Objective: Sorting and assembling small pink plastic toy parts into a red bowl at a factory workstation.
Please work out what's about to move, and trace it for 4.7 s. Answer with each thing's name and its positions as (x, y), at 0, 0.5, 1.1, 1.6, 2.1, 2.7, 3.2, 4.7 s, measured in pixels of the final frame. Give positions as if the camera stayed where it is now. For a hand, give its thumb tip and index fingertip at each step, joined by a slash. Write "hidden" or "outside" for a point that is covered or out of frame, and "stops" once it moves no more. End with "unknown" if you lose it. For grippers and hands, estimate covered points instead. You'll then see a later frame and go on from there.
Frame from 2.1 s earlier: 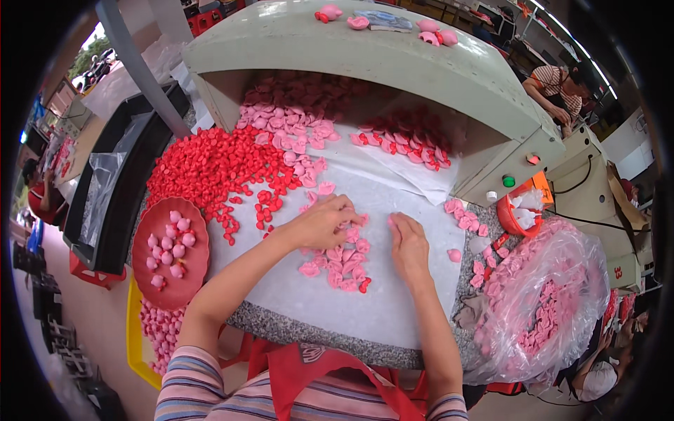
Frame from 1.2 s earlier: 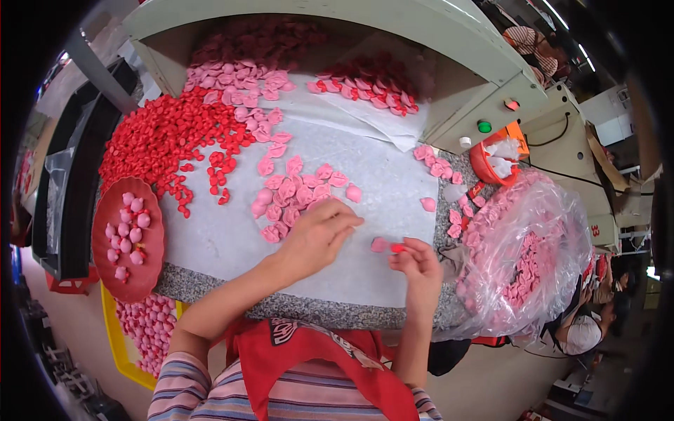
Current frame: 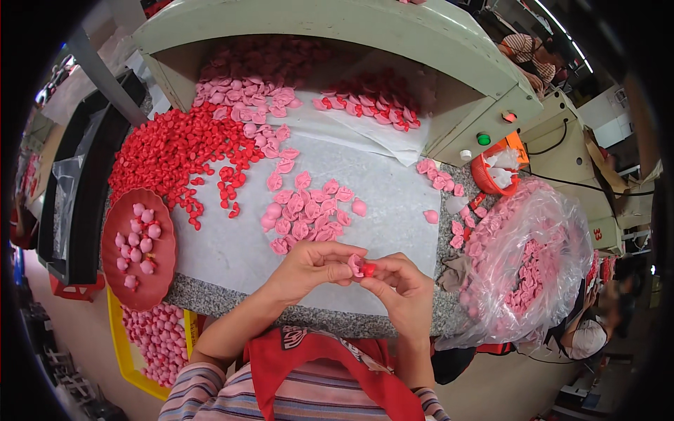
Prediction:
pink plastic toy shell: (356, 264) (357, 262) (353, 263) (357, 120) hidden hidden hidden hidden
small red plastic part: (369, 269) (369, 268) (366, 267) (364, 122) hidden hidden hidden hidden
pink plastic toy shell: hidden hidden hidden hidden hidden (321, 89) (311, 231) (281, 250)
left hand: (350, 270)/(361, 251) (358, 268)/(360, 258) (355, 269)/(353, 262) (354, 127)/(349, 122) (333, 56)/(330, 49) (320, 86)/(325, 87) (297, 225)/(309, 210) (280, 262)/(282, 233)
right hand: (365, 279)/(369, 263) (355, 279)/(364, 268) (346, 280)/(367, 265) (363, 191)/(391, 161) (356, 214)/(359, 199) (370, 224)/(374, 209) (360, 217)/(363, 203) (299, 262)/(293, 240)

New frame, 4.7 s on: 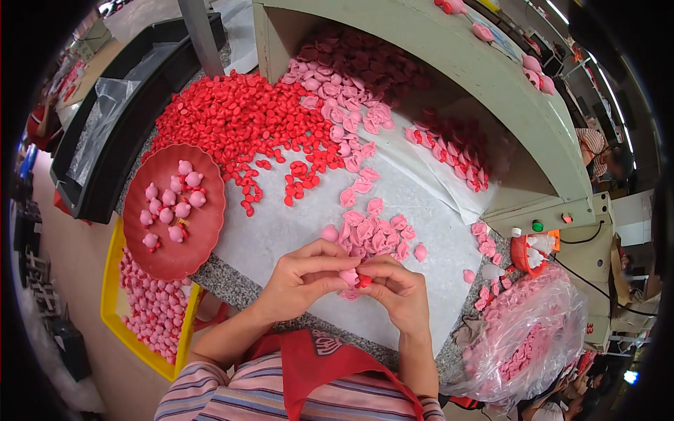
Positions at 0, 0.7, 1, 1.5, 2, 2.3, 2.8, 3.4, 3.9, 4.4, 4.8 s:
pink plastic toy shell: (349, 277) (359, 274) (366, 266) (372, 261) hidden hidden hidden hidden hidden hidden hidden
small red plastic part: (364, 281) (371, 280) (377, 273) (383, 265) hidden hidden hidden hidden hidden hidden hidden
pink plastic toy shell: hidden hidden hidden hidden hidden hidden (340, 201) (331, 227) (356, 242) (333, 225) (376, 284)
small red plastic part: hidden hidden hidden hidden hidden hidden hidden (365, 222) (378, 244) (384, 324) (382, 326)
left hand: (342, 287)/(357, 263) (357, 283)/(359, 263) (364, 274)/(364, 260) (373, 265)/(373, 253) (420, 128)/(425, 123) (408, 103)/(411, 95) (322, 200)/(326, 190) (326, 227)/(334, 214) (347, 237)/(360, 219) (332, 237)/(334, 210) (368, 294)/(380, 268)
right hand: (359, 291)/(360, 269) (356, 289)/(365, 270) (363, 277)/(374, 263) (375, 266)/(386, 257) (434, 214)/(459, 195) (377, 213)/(379, 203) (344, 168)/(346, 160) (369, 227)/(366, 208) (383, 247)/(384, 222) (416, 276)/(416, 264) (384, 327)/(385, 321)

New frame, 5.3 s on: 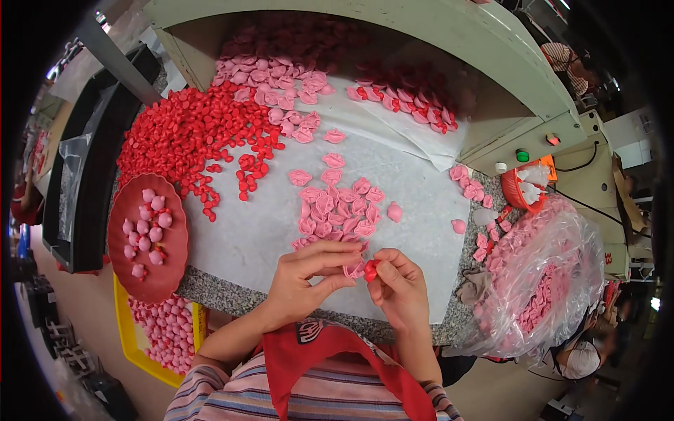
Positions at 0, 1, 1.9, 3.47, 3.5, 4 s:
pink plastic toy shell: (354, 268) (359, 255) hidden hidden hidden hidden
left hand: (347, 280)/(357, 256) (354, 260)/(356, 251) (357, 71)/(359, 66) (315, 198)/(314, 182) (306, 198)/(306, 182) (289, 171)/(294, 152)
right hand: (383, 259)/(373, 257) (351, 272)/(365, 261) (361, 148)/(373, 126) (297, 132)/(299, 121) (293, 134)/(295, 124) (334, 158)/(328, 154)

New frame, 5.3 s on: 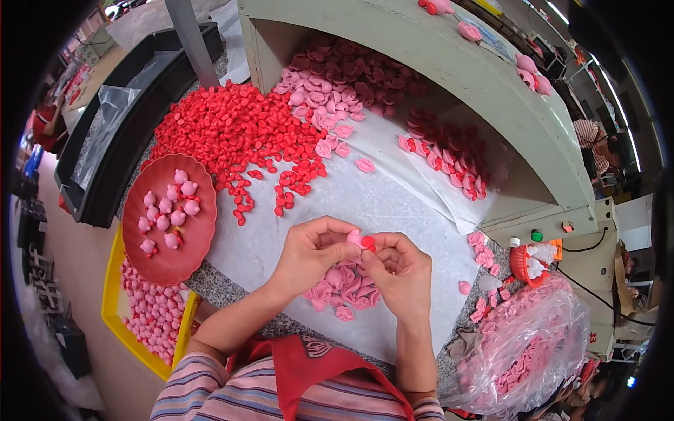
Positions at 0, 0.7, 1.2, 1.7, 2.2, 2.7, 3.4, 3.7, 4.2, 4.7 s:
pink plastic toy shell: (355, 238) (385, 211) hidden hidden hidden hidden hidden hidden hidden hidden
small red plastic part: (368, 243) (396, 217) hidden hidden hidden hidden hidden hidden hidden hidden
pink plastic toy shell: (364, 165) (364, 165) (364, 165) (349, 150) (314, 203) (340, 222) (392, 192) hidden hidden hidden
small red plastic part: hidden hidden hidden hidden (343, 189) (354, 218) (402, 194) hidden hidden hidden
small red plastic part: hidden hidden hidden hidden hidden hidden hidden hidden (333, 179) (363, 216)
left hand: (355, 250)/(359, 233) (385, 211)/(383, 203) (378, 124)/(384, 116) (345, 161)/(347, 149) (309, 213)/(311, 182) (332, 228)/(344, 204) (387, 187)/(393, 178) (372, 125)/(380, 122) (302, 209)/(306, 201) (330, 229)/(337, 217)
right hand: (362, 254)/(366, 240) (384, 216)/(399, 207) (378, 207)/(379, 197) (370, 187)/(369, 182) (337, 198)/(337, 187) (350, 229)/(351, 214) (382, 206)/(404, 188) (366, 203)/(368, 189) (333, 190)/(338, 178) (371, 218)/(360, 196)

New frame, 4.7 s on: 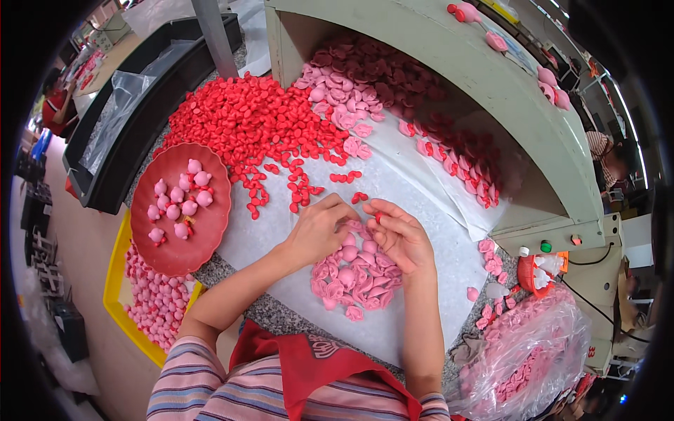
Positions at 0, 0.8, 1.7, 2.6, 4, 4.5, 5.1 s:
pink plastic toy shell: (351, 226) (367, 245) (371, 259) (373, 251) hidden hidden hidden
small red plastic part: (378, 217) (380, 244) (384, 257) (385, 258) hidden hidden hidden
small red plastic part: (360, 197) (360, 197) (360, 197) (360, 197) (397, 227) (402, 254) (397, 268)
left hand: (344, 228)/(352, 217) (360, 253)/(374, 225) (367, 256)/(379, 248) (374, 252)/(373, 245) (366, 158)/(366, 153) (377, 257)/(387, 243) (374, 266)/(385, 249)
right hand: (386, 219)/(375, 197) (382, 254)/(383, 235) (381, 270)/(380, 255) (370, 257)/(386, 248) (398, 231)/(397, 222) (395, 261)/(399, 249) (389, 272)/(396, 259)

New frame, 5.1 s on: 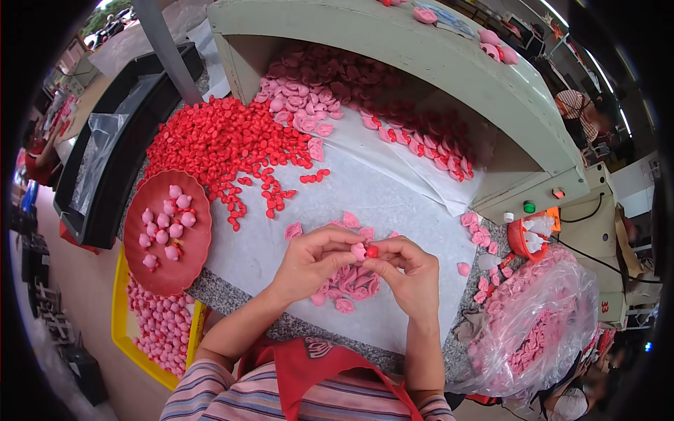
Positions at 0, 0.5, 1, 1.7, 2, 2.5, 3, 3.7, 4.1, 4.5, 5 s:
pink plastic toy shell: (358, 250) (354, 263) (372, 157) hidden hidden hidden hidden hidden hidden hidden hidden
small red plastic part: (372, 252) (366, 269) (377, 155) hidden hidden hidden hidden hidden hidden hidden hidden
pink plastic toy shell: (316, 149) (316, 149) (316, 149) (316, 149) (330, 178) (364, 251) (364, 257) (374, 256) hidden hidden hidden
small red plastic part: (322, 174) (322, 174) (327, 177) (331, 181) (370, 221) (385, 252) (377, 258) (384, 260) hidden hidden hidden
small red plastic part: (307, 179) (307, 179) (307, 179) (307, 179) (307, 179) (307, 179) (307, 179) (307, 179) (314, 181) (320, 183) (327, 185)
left hand: (352, 255)/(359, 236) (352, 269)/(355, 251) (370, 162)/(367, 156) (302, 153)/(305, 146) (320, 162)/(319, 159) (359, 256)/(367, 241) (359, 262)/(365, 249) (372, 257)/(372, 248) (424, 102)/(426, 93) (379, 137)/(379, 125) (292, 241)/(295, 227)
right hand: (367, 258)/(373, 244) (352, 279)/(362, 260) (372, 195)/(396, 165) (337, 184)/(337, 174) (371, 226)/(366, 217) (382, 254)/(379, 243) (373, 268)/(372, 254) (369, 266)/(382, 252) (404, 219)/(415, 200) (338, 218)/(335, 207) (332, 189)/(332, 181)

